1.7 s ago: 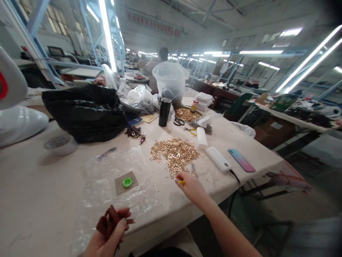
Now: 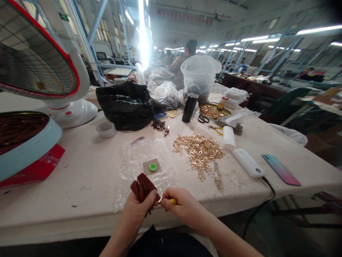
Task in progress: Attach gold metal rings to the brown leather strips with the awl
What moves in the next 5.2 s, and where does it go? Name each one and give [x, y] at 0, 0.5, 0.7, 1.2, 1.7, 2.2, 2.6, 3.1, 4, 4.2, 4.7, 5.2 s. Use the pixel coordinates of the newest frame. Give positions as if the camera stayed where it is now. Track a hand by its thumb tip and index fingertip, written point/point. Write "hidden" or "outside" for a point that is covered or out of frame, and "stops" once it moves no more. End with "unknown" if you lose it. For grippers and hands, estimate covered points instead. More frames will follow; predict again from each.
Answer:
bunch of brown leather strips: [139, 191] [131, 206] [131, 208] [135, 202] [136, 201] [138, 197] [141, 196] [140, 194] [151, 201] [152, 200] [150, 197] [149, 196]
single brown leather strip: [148, 185] [140, 199] [139, 204] [137, 195] [143, 196] [144, 191] [145, 187] [147, 184] [169, 185] stops
yellow-handled awl: [172, 201] [172, 200] [172, 202] [172, 207] [172, 203] [171, 196] [170, 199] [171, 195] [176, 195] stops
small gold metal ring: [160, 201] [158, 193] [158, 194] [159, 196] [160, 192] [159, 190] [159, 191] [158, 192] [160, 195] [160, 194] hidden hidden
left hand: [157, 190]/[154, 196] [153, 193]/[152, 194] [153, 196]/[150, 199] [153, 192]/[149, 192] [157, 190]/[154, 193] [157, 188]/[154, 191] [157, 189]/[152, 198] [156, 189]/[151, 199] [163, 198]/[162, 198] stops
right hand: [162, 202]/[165, 208] [160, 196]/[160, 196] [159, 197]/[161, 200] [162, 201]/[162, 203] [161, 197]/[161, 198] [159, 193]/[159, 200] [159, 194]/[162, 201] [159, 194]/[162, 201] [163, 192]/[162, 190] [161, 192]/[162, 189] [163, 189]/[159, 193] [161, 190]/[156, 191]

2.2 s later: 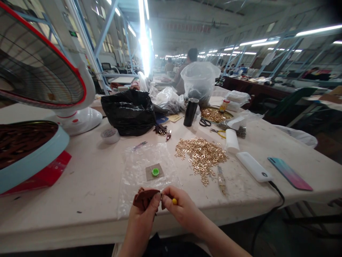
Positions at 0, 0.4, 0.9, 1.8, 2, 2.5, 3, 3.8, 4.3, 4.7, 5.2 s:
bunch of brown leather strips: [141, 202] [144, 202] [143, 199] [154, 206] [155, 206] [153, 202] stops
single brown leather strip: [146, 196] [148, 192] [150, 189] [171, 190] [174, 189] [172, 187] [172, 187] [177, 191] [175, 189] [173, 192] [172, 191]
left hand: [159, 193]/[157, 197] [159, 194]/[155, 204] [158, 194]/[154, 204] [165, 203]/[164, 203] [164, 203]/[164, 204] [165, 201]/[164, 202] [164, 202]/[163, 202] [163, 202]/[158, 207] [163, 202]/[159, 204] [164, 203]/[161, 205] [162, 202]/[159, 207]
right hand: [162, 199]/[162, 205] [162, 199]/[165, 207] [162, 200]/[165, 207] [166, 197]/[165, 195] [164, 198]/[165, 194] [166, 194]/[162, 198] [164, 195]/[159, 196] [165, 196]/[167, 199] [163, 196]/[163, 202] [162, 198]/[159, 202] [160, 200]/[159, 200]

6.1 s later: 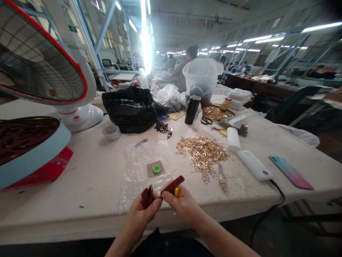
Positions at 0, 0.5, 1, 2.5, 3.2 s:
bunch of brown leather strips: [148, 197] [147, 197] [150, 199] [137, 191] [140, 195]
single brown leather strip: [173, 186] [172, 189] [171, 186] [155, 175] [160, 181]
yellow-handled awl: [176, 195] [176, 196] [174, 194] [184, 178] [175, 187]
left hand: [162, 197]/[157, 202] [161, 198]/[156, 203] [162, 200]/[160, 202] [151, 189]/[147, 190] [155, 193]/[150, 197]
right hand: [162, 192]/[164, 195] [162, 195]/[162, 199] [159, 197]/[156, 194] [191, 162]/[183, 174] [162, 184]/[162, 187]

